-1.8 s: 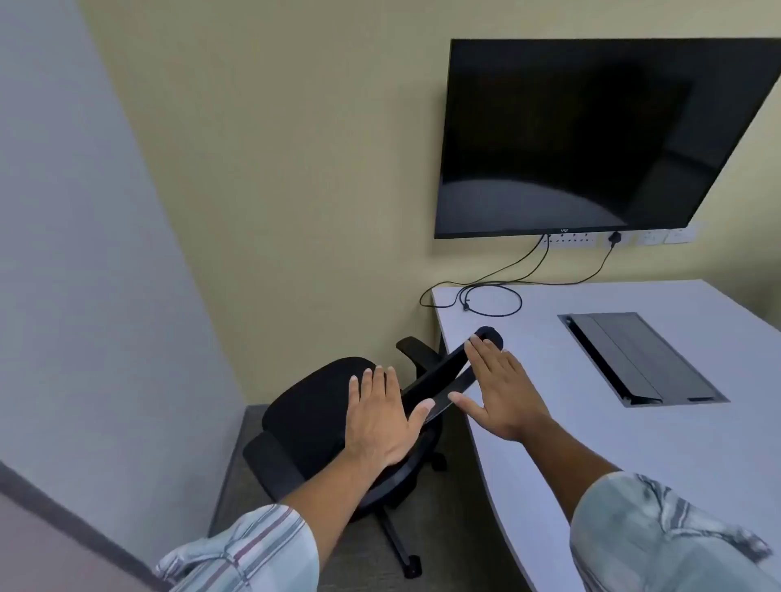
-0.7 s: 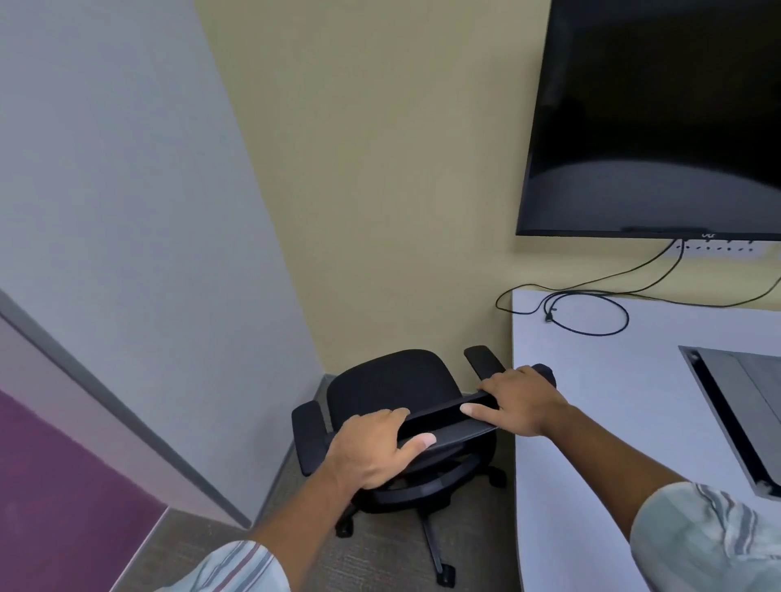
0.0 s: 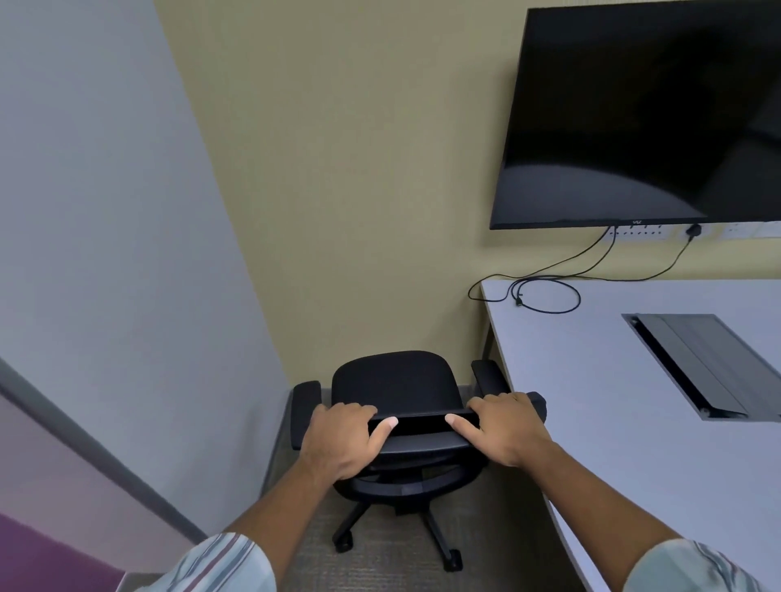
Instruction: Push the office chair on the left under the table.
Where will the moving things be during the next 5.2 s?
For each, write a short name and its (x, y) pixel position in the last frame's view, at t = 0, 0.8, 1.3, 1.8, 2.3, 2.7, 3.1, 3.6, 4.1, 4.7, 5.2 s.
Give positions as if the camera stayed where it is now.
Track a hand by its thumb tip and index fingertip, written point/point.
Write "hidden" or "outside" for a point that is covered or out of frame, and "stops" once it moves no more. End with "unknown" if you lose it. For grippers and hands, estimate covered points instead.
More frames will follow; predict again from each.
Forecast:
black office chair: (406, 439) (382, 453) (404, 460) (428, 439) (430, 409) (427, 389) (433, 375) (435, 361) (448, 349) (460, 348) (458, 352)
left hand: (393, 414)/(373, 410) (352, 421)/(350, 414) (359, 415)/(356, 412) (378, 388)/(385, 381) (397, 351)/(409, 348) (411, 325)/(423, 329) (434, 305)/(442, 312) (444, 294)/(450, 287) (460, 281)/(464, 277) (476, 277)/(479, 274) (473, 276)/(478, 271)
right hand: (448, 414)/(471, 414) (404, 446)/(443, 456) (404, 457)/(443, 476) (414, 443)/(449, 465) (409, 400)/(441, 427) (412, 365)/(436, 403) (421, 339)/(441, 379) (424, 319)/(445, 357) (440, 306)/(460, 342) (460, 297)/(481, 333) (460, 298)/(483, 331)

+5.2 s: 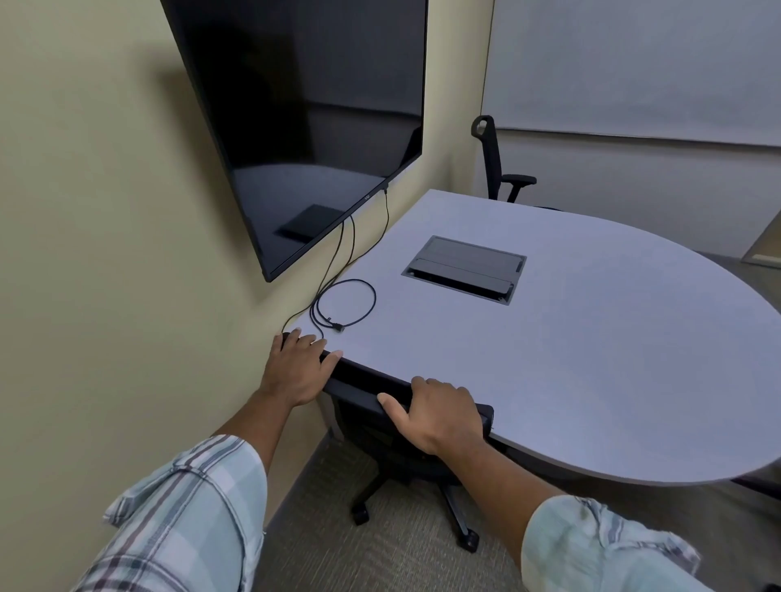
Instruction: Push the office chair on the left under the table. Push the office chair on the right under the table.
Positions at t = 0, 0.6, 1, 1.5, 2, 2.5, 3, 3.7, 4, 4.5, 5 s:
black office chair: (397, 439) (522, 413) stops
left hand: (335, 351)/(322, 339) (372, 362)/(346, 318) (522, 371)/(483, 312) outside/(751, 361) outside outside outside outside outside outside outside
right hand: (383, 393)/(420, 397) (444, 385)/(472, 339) (594, 392)/(617, 341) outside outside outside outside outside outside outside outside

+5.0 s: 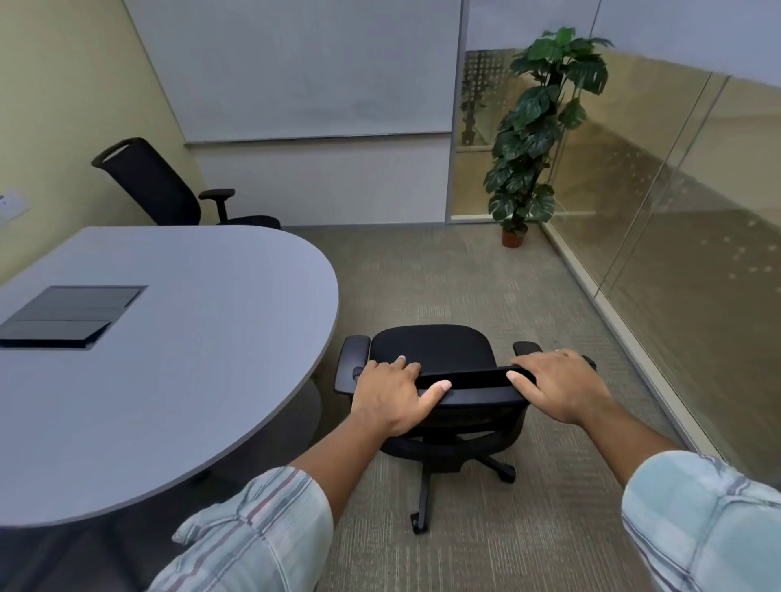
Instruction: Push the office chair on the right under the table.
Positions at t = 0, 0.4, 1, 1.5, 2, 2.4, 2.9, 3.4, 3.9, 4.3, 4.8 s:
black office chair: (445, 409) (425, 424) (417, 411) (405, 387) (386, 365) (386, 355) (400, 338) (402, 327) (403, 315) (403, 300) (415, 288)
left hand: (447, 380)/(411, 372) (419, 405)/(384, 400) (419, 381)/(385, 383) (405, 352)/(378, 354) (396, 323)/(361, 340) (408, 305)/(378, 328) (446, 278)/(421, 309) (456, 260)/(420, 293) (457, 254)/(435, 284) (457, 243)/(420, 262) (454, 236)/(424, 259)
right hand: (512, 370)/(514, 368) (495, 392)/(495, 384) (487, 357)/(486, 355) (462, 321)/(465, 326) (432, 289)/(430, 294) (433, 270)/(431, 274) (446, 244)/(436, 254) (445, 230)/(429, 242) (438, 227)/(425, 233) (431, 224)/(419, 228) (430, 218)/(418, 224)

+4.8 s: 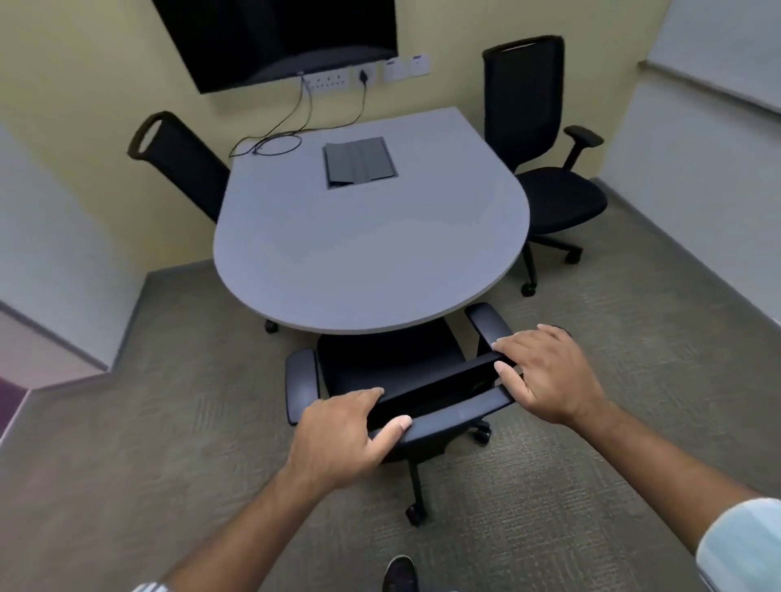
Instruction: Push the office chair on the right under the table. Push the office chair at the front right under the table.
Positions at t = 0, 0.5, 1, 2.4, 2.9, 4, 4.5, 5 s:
black office chair: (409, 397) (449, 416) (452, 409) (485, 377) stops
left hand: (405, 413)/(382, 381) (405, 406)/(386, 416) (379, 397)/(372, 394) (549, 280)/(507, 248) (632, 203)/(574, 191) (645, 114)/(611, 105) (629, 93)/(596, 88) (617, 71)/(581, 71)
right hand: (502, 363)/(499, 352) (509, 360)/(518, 367) (502, 356)/(522, 368) (618, 270)/(640, 232) (707, 200)/(727, 171) (709, 100)/(719, 91) (671, 88)/(681, 73) (652, 63)/(655, 51)

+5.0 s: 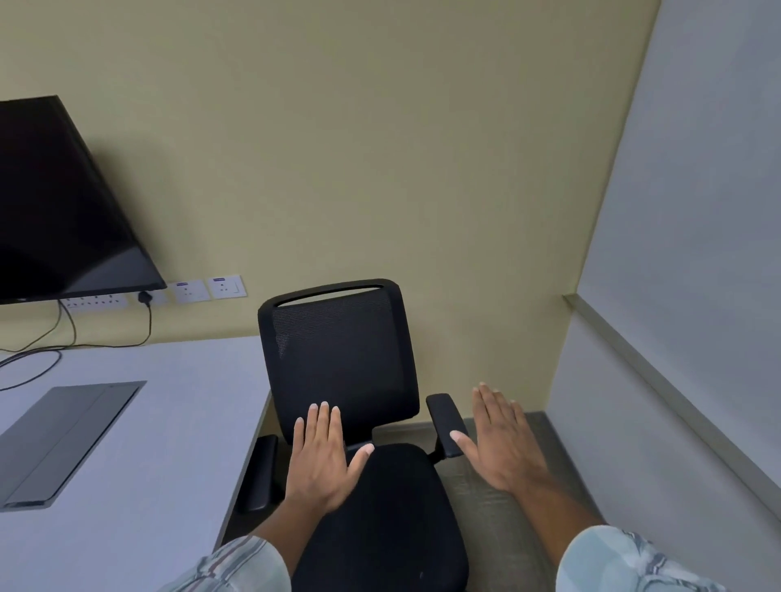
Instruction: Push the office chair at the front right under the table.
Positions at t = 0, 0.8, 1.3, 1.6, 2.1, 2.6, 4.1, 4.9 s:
black office chair: (360, 427) (360, 427) (360, 427) (333, 393) (340, 405) (367, 411) (401, 445) (354, 464)
left hand: (367, 443)/(332, 406) (338, 334)/(299, 329) (349, 304)/(307, 314) (369, 288)/(335, 311) (380, 295)/(348, 307) (418, 303)/(386, 309) (501, 320)/(450, 356) (431, 353)/(400, 388)
right hand: (455, 426)/(479, 386) (375, 298)/(380, 272) (301, 272)/(289, 253) (298, 288)/(288, 287) (315, 291)/(297, 289) (359, 284)/(342, 280) (449, 326)/(430, 331) (401, 343)/(394, 347)

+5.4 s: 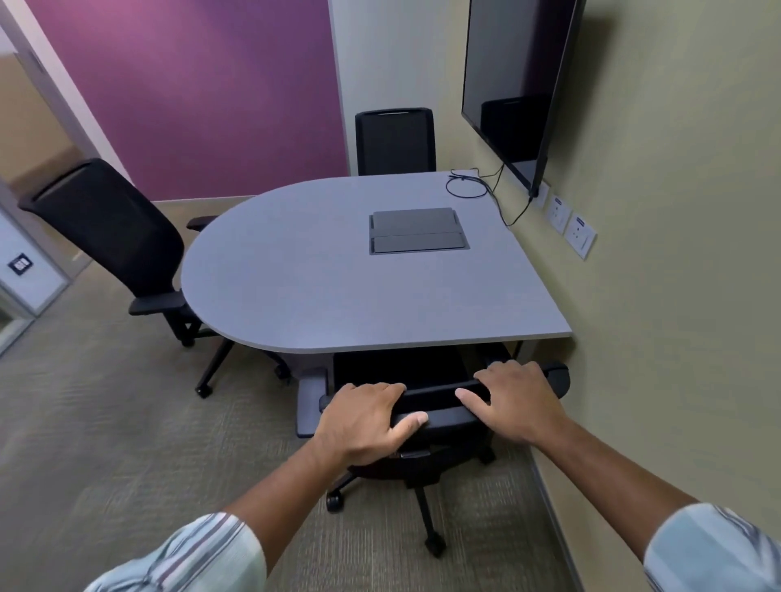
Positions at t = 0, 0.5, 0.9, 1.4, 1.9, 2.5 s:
black office chair: (421, 427) (425, 384) (429, 370) (435, 365) stops
left hand: (424, 407)/(398, 398) (415, 351)/(391, 356) (418, 331)/(388, 340) (419, 325)/(389, 335) (422, 319)/(392, 329) (418, 320)/(387, 328)
right hand: (459, 383)/(484, 392) (452, 342)/(481, 352) (453, 322)/(479, 331) (456, 315)/(479, 326) stops

